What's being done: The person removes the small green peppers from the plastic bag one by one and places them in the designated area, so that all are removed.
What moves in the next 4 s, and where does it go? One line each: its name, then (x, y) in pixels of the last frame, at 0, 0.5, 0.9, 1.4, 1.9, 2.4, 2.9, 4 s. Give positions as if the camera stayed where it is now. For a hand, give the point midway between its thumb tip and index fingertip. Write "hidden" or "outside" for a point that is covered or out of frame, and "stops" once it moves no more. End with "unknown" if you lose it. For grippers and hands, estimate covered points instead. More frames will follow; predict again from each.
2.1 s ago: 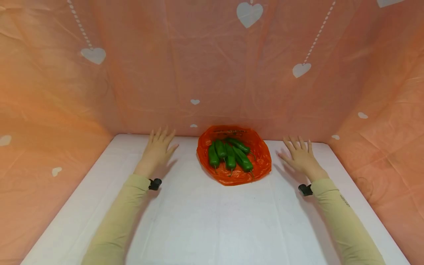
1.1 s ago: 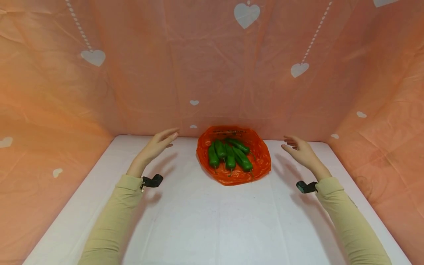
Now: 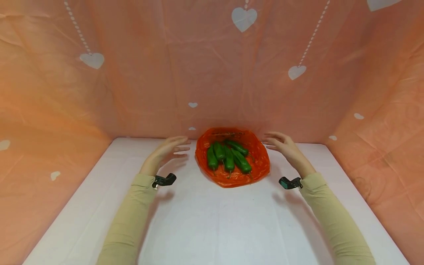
left hand: (183, 140) (187, 145) (191, 148) (191, 148) (196, 149) stops
right hand: (264, 136) (255, 136) (250, 137) (247, 139) (245, 141) (244, 141) (242, 143) (238, 147)

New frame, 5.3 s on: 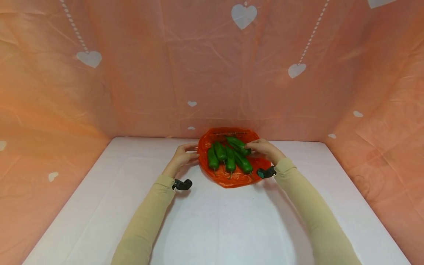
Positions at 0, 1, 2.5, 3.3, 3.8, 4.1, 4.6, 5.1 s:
green pepper: (239, 145) (247, 152) (283, 183) (287, 191) (285, 195) (283, 195) stops
right hand: (242, 148) (253, 155) (286, 186) (290, 193) (288, 196) (287, 198) (285, 193) (281, 193)

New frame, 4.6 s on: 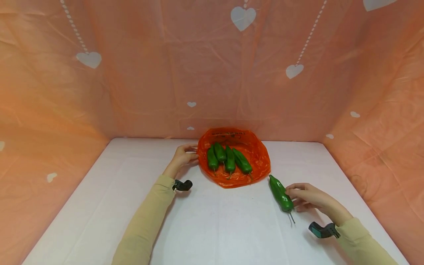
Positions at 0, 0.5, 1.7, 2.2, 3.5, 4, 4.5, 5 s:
right hand: (283, 192) (280, 193) (280, 163) (267, 153) (248, 153) (245, 154) (241, 157) (240, 158)

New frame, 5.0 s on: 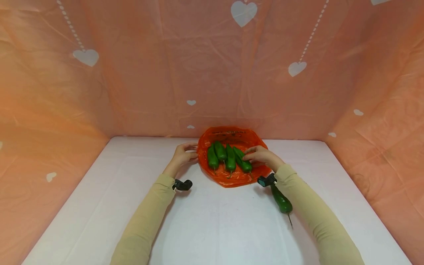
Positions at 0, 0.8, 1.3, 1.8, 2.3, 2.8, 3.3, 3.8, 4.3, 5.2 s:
green pepper: (242, 160) (243, 160) (244, 159) (247, 155) (259, 157) (279, 164) (291, 174) (293, 184) (294, 189) (294, 190)
right hand: (241, 157) (240, 157) (241, 156) (245, 153) (258, 154) (277, 162) (289, 172) (292, 182) (292, 187) (292, 188)

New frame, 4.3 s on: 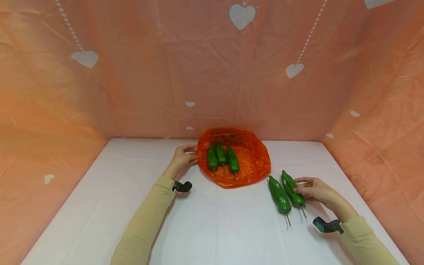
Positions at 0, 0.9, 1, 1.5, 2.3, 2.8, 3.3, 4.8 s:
right hand: (290, 188) (291, 189) (291, 189) (291, 188) (293, 166) (278, 158) (257, 154) (234, 153)

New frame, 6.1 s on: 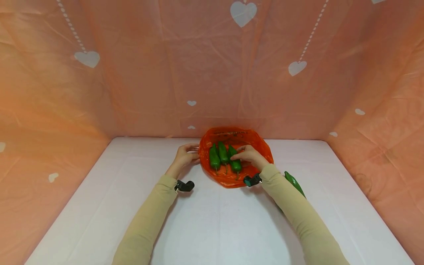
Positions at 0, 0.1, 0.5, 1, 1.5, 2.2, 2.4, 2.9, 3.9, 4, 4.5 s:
green pepper: (235, 159) (235, 159) (236, 160) (239, 158) (249, 154) (272, 156) (283, 158) (301, 171) (310, 187) stops
right hand: (231, 155) (232, 155) (232, 155) (236, 153) (244, 149) (268, 151) (279, 154) (297, 166) (306, 183) stops

